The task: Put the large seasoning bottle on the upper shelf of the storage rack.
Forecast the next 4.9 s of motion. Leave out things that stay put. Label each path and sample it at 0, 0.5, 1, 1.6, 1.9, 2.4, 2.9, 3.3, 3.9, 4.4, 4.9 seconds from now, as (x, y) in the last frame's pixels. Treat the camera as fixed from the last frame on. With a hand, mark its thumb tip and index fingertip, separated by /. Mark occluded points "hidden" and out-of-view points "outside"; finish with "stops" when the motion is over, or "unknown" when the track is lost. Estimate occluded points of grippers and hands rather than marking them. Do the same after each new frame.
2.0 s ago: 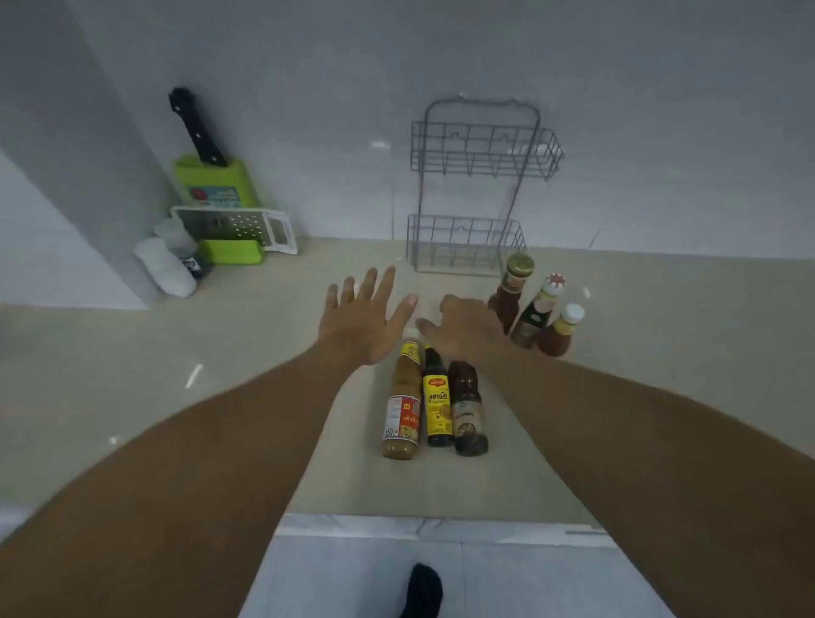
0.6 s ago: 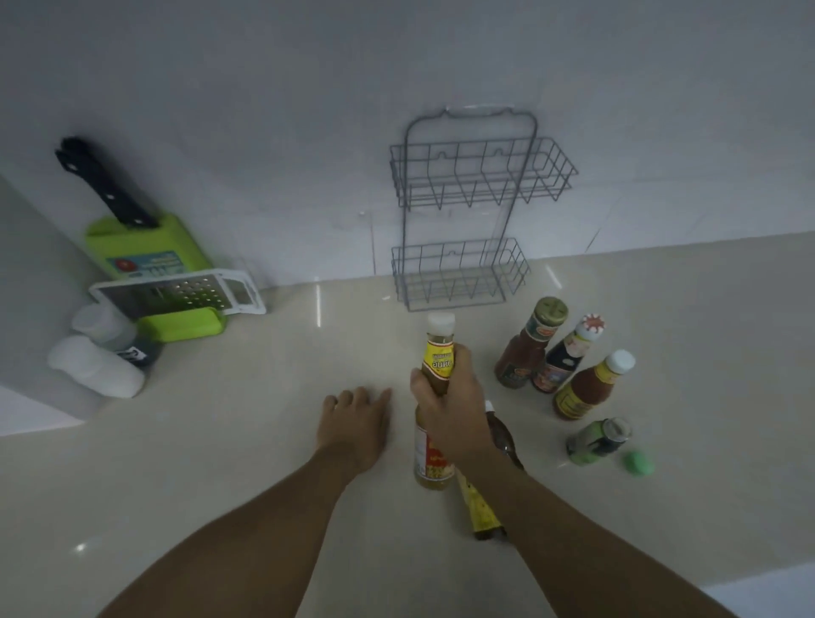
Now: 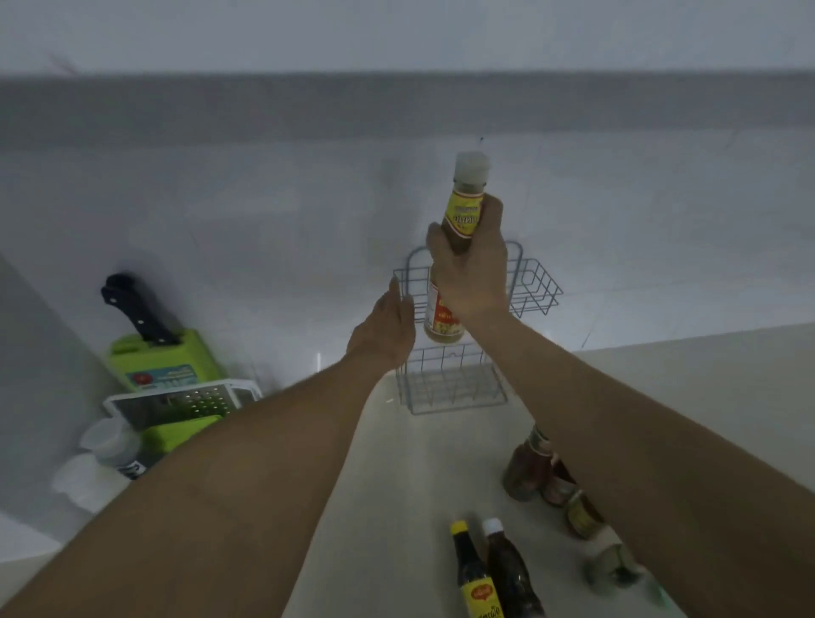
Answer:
tall tan sauce bottle with yellow and red labels: (456, 252) (419, 243) (420, 258) stops
dark Maggi bottle with yellow cap: (475, 580) (475, 580) (475, 580) (475, 580) (475, 580) (458, 559) (469, 361) (472, 226) (456, 269) stops
large dark bottle with white cap: (511, 573) (511, 573) (511, 573) (511, 573) (511, 573) (511, 573) (511, 573) (511, 573) (511, 573) (511, 573) (504, 611)
left hand: (408, 295)/(393, 276) (407, 296)/(399, 277) (405, 297)/(411, 286) (418, 420)/(397, 388) (430, 547)/(417, 505) (431, 555)/(419, 509) (419, 354)/(403, 334) (417, 302)/(403, 282) (416, 305)/(405, 284) (418, 345)/(392, 317) (448, 537)/(431, 496)
right hand: (436, 229)/(458, 210) (396, 226)/(421, 205) (398, 285)/(424, 271) (436, 424)/(458, 397) (453, 563)/(488, 558) (444, 573)/(467, 567) (450, 346)/(466, 332) (453, 223)/(479, 207) (442, 257)/(456, 257) (443, 304)/(484, 277) (466, 543)/(495, 524)

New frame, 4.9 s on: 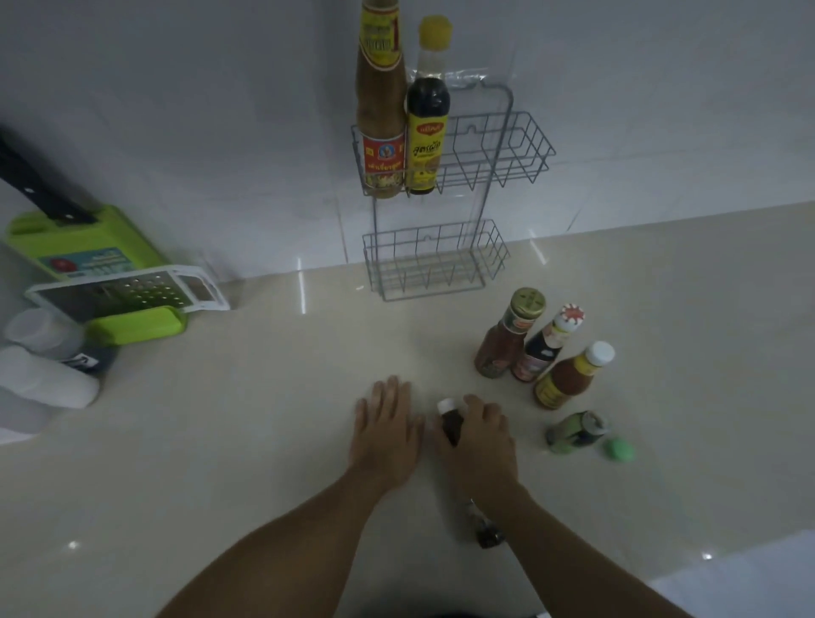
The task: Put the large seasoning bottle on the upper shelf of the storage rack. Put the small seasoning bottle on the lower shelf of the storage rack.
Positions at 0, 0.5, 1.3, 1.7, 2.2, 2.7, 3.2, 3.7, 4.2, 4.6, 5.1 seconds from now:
large dark bottle with white cap: (469, 471) (455, 409) (493, 41) (471, 77) (465, 106) stops
red sauce bottle with gold cap: (507, 334) (507, 334) (507, 334) (507, 334) (507, 334) (507, 334) (523, 334) (481, 346) (462, 363) (458, 360) (452, 367)
left hand: (417, 414)/(403, 379) (413, 412)/(400, 376) (398, 180)/(359, 141) (397, 183)/(359, 144) (401, 184)/(363, 142) (437, 286)/(402, 239) (513, 348)/(515, 335) (502, 342)/(485, 334) (492, 354)/(484, 352) (492, 355)/(480, 354) (483, 364)/(473, 364)
right hand: (434, 419)/(464, 401) (429, 385)/(445, 361) (473, 32)/(507, 1) (451, 59)/(480, 35) (454, 82)/(448, 109) (482, 179)/(505, 159) (506, 315)/(516, 300) (477, 270)/(502, 277) (457, 261)/(503, 286) (458, 258)/(510, 292) (457, 267)/(504, 303)

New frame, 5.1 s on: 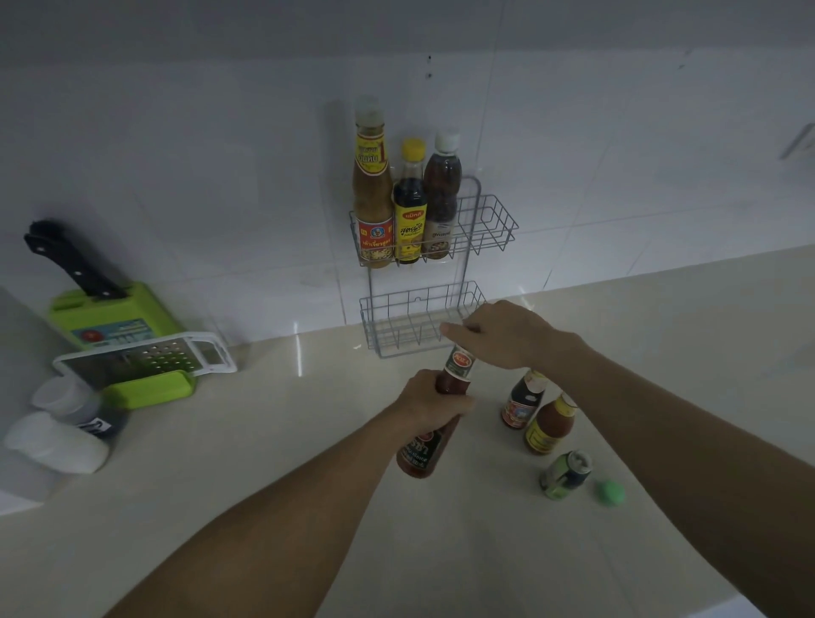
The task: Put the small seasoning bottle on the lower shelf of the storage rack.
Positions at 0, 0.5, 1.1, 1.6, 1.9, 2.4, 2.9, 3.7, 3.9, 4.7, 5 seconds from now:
red sauce bottle with gold cap: (439, 408) (444, 403) (437, 375) (407, 289) (390, 297) (380, 304) stops
small dark bottle with red and white cap: (523, 399) (523, 399) (523, 399) (523, 399) (523, 399) (523, 399) (523, 399) (513, 382) (497, 369) (469, 385) (465, 375)
left hand: (470, 408)/(462, 408) (474, 401)/(465, 402) (457, 373)/(454, 375) (391, 354)/(363, 334) (389, 355)/(379, 335) (391, 354)/(378, 328) (440, 373)/(412, 353) (535, 406)/(513, 363) (509, 386)/(504, 356) (487, 398)/(477, 383) (478, 391)/(471, 372)
right hand: (441, 322)/(484, 352) (452, 317)/(485, 349) (424, 360)/(428, 349) (398, 299)/(403, 287) (382, 302)/(386, 292) (368, 306)/(378, 299) (428, 297)/(437, 277) (508, 348)/(519, 354) (483, 312)/(509, 327) (450, 318)/(489, 334) (464, 318)/(483, 327)

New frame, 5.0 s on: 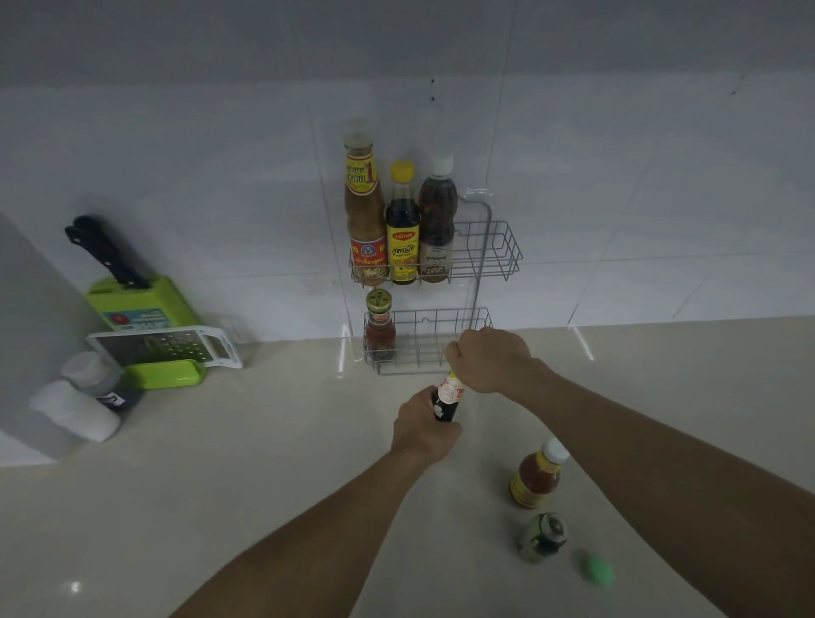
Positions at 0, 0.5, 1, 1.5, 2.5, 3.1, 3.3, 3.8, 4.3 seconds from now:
small dark bottle with red and white cap: (442, 408) (439, 416) (426, 376) (413, 314) (407, 327) stops
small orange sauce bottle with white cap: (537, 475) (537, 475) (537, 475) (537, 475) (537, 475) (537, 475) (537, 473) (495, 425) (456, 411)
left hand: (456, 426)/(452, 405) (458, 431)/(449, 413) (455, 394)/(426, 368) (405, 373)/(372, 343) (409, 393)/(373, 366) (517, 478)/(516, 420) (539, 499)/(541, 457) (512, 453)/(507, 417) (475, 435)/(469, 416)
right hand: (449, 347)/(470, 359) (449, 356)/(458, 359) (420, 377)/(423, 359) (411, 324)/(414, 305) (410, 334)/(426, 303) (509, 417)/(525, 408) (539, 469)/(548, 456) (501, 385)/(530, 400) (459, 334)/(490, 353)

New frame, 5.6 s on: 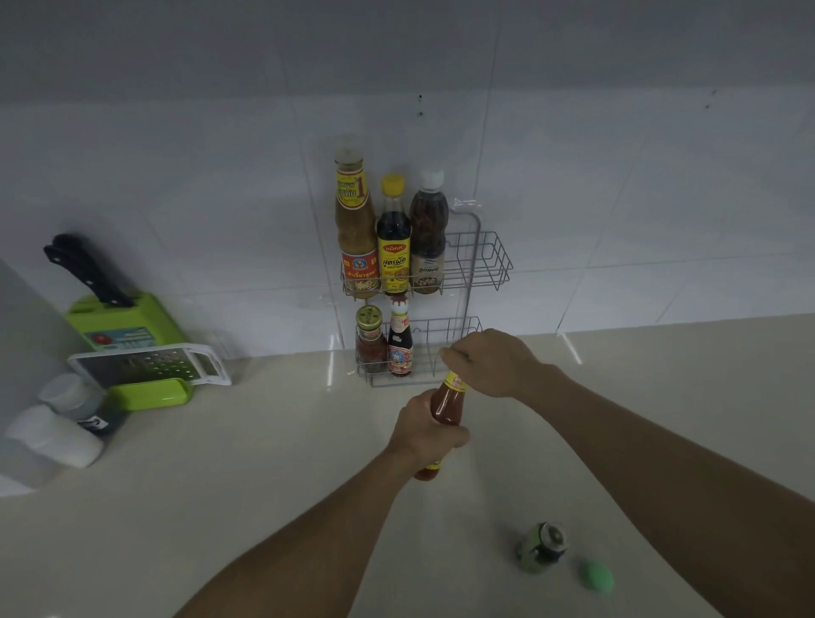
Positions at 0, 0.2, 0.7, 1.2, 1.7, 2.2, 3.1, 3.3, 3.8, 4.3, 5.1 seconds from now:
small orange sauce bottle with white cap: (442, 418) (442, 419) (445, 425) (443, 397) (446, 345) (428, 334) stops
left hand: (466, 441)/(454, 423) (465, 443)/(454, 423) (468, 450)/(457, 428) (464, 423)/(444, 380) (429, 398)/(391, 369) (400, 384)/(372, 351) (380, 341)/(372, 333) (377, 334)/(366, 331) (391, 354)/(376, 335) (392, 359)/(364, 333) (537, 598)/(537, 520)
right hand: (446, 347)/(472, 372) (450, 354)/(472, 371) (451, 350)/(472, 371) (431, 394)/(428, 384) (436, 350)/(444, 341) (419, 335)/(427, 326) (418, 339)/(425, 331) (418, 338)/(425, 331) (409, 352)/(425, 328) (414, 360)/(433, 325) (555, 497)/(562, 480)

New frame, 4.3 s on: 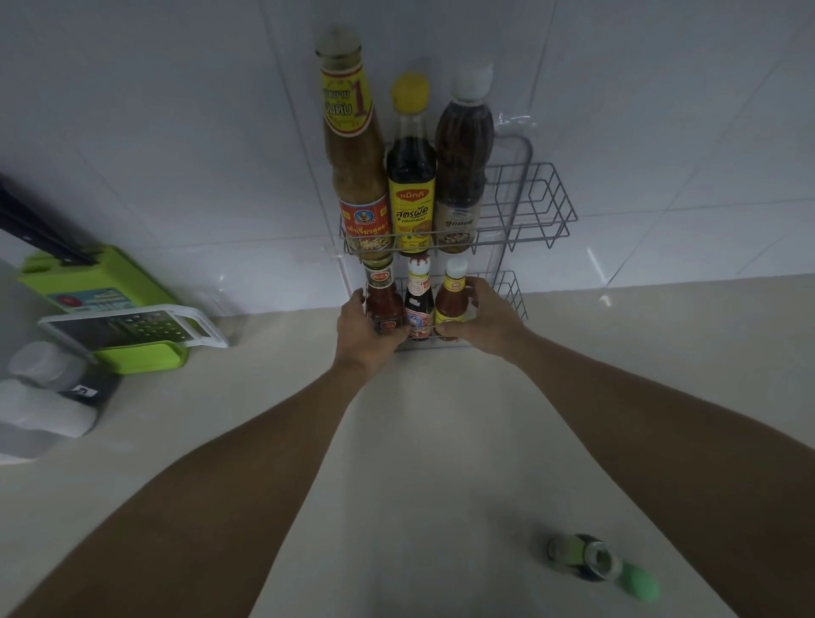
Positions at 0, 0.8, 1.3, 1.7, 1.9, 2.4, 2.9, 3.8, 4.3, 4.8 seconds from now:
small green and black seasoning jar: (583, 557) (583, 557) (570, 540) (506, 472) (485, 450) (459, 422) (449, 410) (458, 395) (464, 398) (454, 402)
green jar cap: (641, 582) (641, 582) (613, 527) (535, 440) (509, 417) (480, 391) (465, 389) (475, 358) (470, 365) (466, 372)
left hand: (409, 328)/(375, 293) (573, 614)/(576, 522) (576, 572)/(565, 537) (519, 502)/(503, 481) (500, 477)/(484, 456) (475, 448)/(465, 423) (465, 436)/(455, 414) (479, 427)/(471, 408) (482, 435)/(475, 416) (471, 428)/(470, 394)
right hand: (436, 331)/(460, 285) (599, 499)/(608, 475) (599, 536)/(597, 524) (530, 461)/(522, 437) (499, 437)/(490, 413) (463, 398)/(474, 395) (445, 363)/(486, 390) (443, 351)/(478, 375) (453, 343)/(488, 365) (436, 387)/(450, 391)

